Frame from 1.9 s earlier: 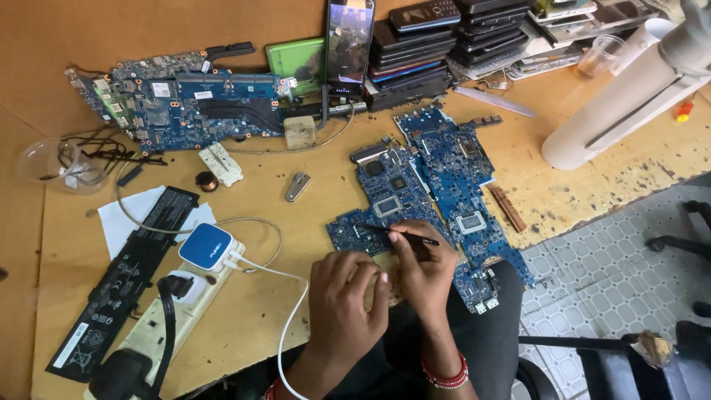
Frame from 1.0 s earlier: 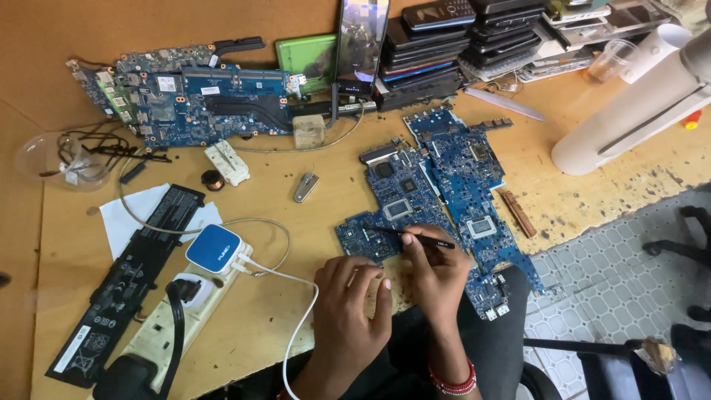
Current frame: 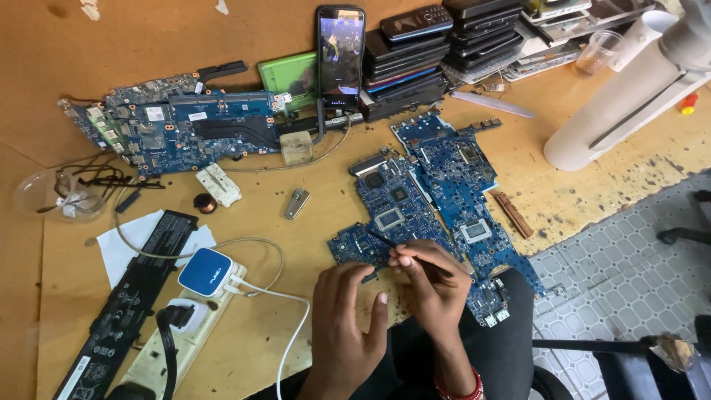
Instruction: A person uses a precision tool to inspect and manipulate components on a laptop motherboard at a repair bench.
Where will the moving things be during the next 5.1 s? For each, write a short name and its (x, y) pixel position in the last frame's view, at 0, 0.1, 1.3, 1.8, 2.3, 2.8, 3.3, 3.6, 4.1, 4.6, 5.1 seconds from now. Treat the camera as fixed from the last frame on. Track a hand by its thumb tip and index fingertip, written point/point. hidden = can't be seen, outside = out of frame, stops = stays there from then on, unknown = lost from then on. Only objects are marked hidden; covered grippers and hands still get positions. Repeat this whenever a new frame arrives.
black precision tweezers: (409, 254) (405, 255) (400, 256) (401, 266) (352, 284) (377, 281) (389, 276) stops
left hand: (383, 292)/(376, 272) (384, 292)/(377, 270) (361, 291)/(362, 274) (387, 327)/(373, 348) (365, 334)/(346, 367) (323, 290)/(325, 271) (309, 302)/(322, 280) (321, 291)/(326, 277) (316, 299)/(327, 272) (315, 301)/(334, 274) (318, 291)/(331, 265)
right hand: (401, 256)/(398, 249) (399, 259)/(394, 251) (404, 258)/(403, 252) (389, 266)/(389, 262) (349, 290)/(348, 283) (370, 279)/(368, 278) (380, 274)/(380, 273) stops

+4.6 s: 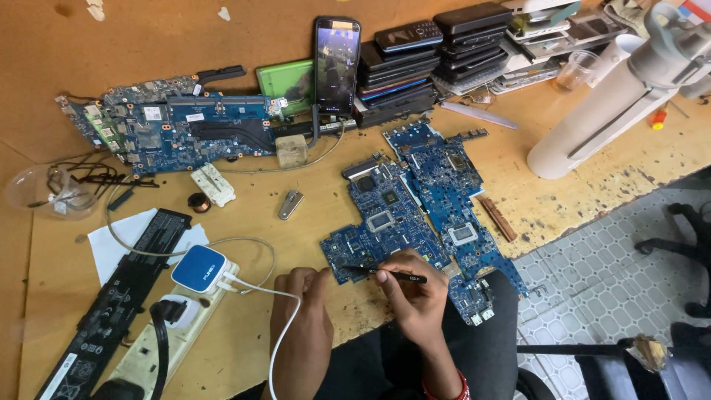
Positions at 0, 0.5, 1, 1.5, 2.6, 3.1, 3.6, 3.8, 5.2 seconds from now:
black precision tweezers: (384, 273) (384, 272) (388, 279) (386, 282) (386, 281) (387, 281) (389, 279) (390, 280) (418, 278)
tiny square chip: hidden hidden hidden hidden hidden hidden (337, 284) (339, 284) (353, 273)
left hand: (312, 301)/(331, 275) (316, 291)/(329, 265) (332, 289)/(338, 265) (334, 289)/(342, 267) (334, 288)/(342, 266) (336, 288)/(342, 265) (343, 291)/(347, 268) (343, 290)/(348, 270) (356, 277)/(356, 262)
right hand: (379, 271)/(379, 271) (381, 275)/(379, 269) (396, 274)/(384, 277) (397, 274)/(381, 281) (396, 277)/(379, 278) (398, 275)/(381, 279) (402, 276)/(385, 278) (403, 277)/(385, 278) (441, 281)/(420, 279)

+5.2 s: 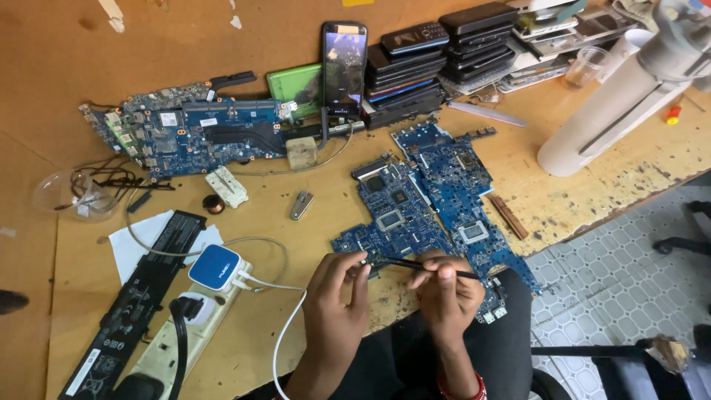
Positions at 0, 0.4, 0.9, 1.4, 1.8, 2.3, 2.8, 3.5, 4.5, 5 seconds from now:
black precision tweezers: (429, 267) (432, 270) (417, 273) (412, 284) stops
right hand: (452, 270)/(432, 268) (428, 280)/(417, 258) (411, 281)/(404, 268) (402, 281)/(398, 279) stops

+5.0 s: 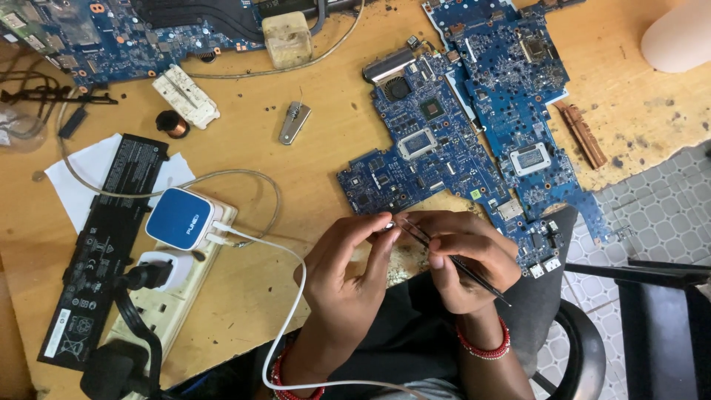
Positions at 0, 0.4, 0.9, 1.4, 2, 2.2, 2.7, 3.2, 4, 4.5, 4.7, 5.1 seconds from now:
black precision tweezers: (452, 262) (455, 259) (453, 258) (469, 256) (465, 253) (459, 251) (449, 257) (461, 258) stops
right hand: (436, 251)/(433, 248) (438, 250)/(436, 243) (434, 250)/(438, 234) (452, 246)/(456, 233) (448, 242)/(448, 231) (439, 246)/(437, 237) (428, 250)/(425, 242) (442, 247)/(438, 242) stops

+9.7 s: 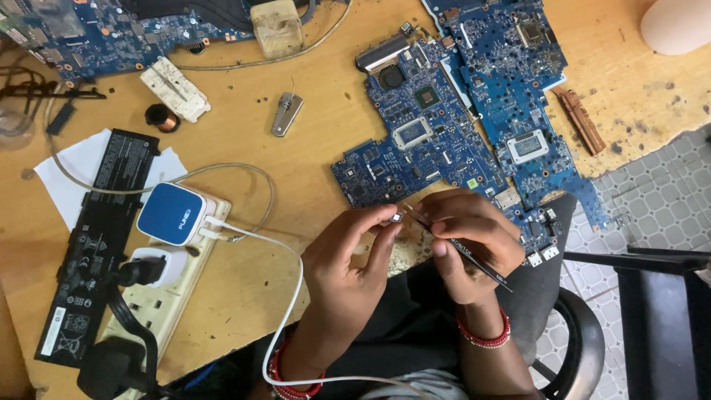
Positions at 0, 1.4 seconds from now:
right hand: (436, 240)/(432, 233) (422, 246)/(415, 242)

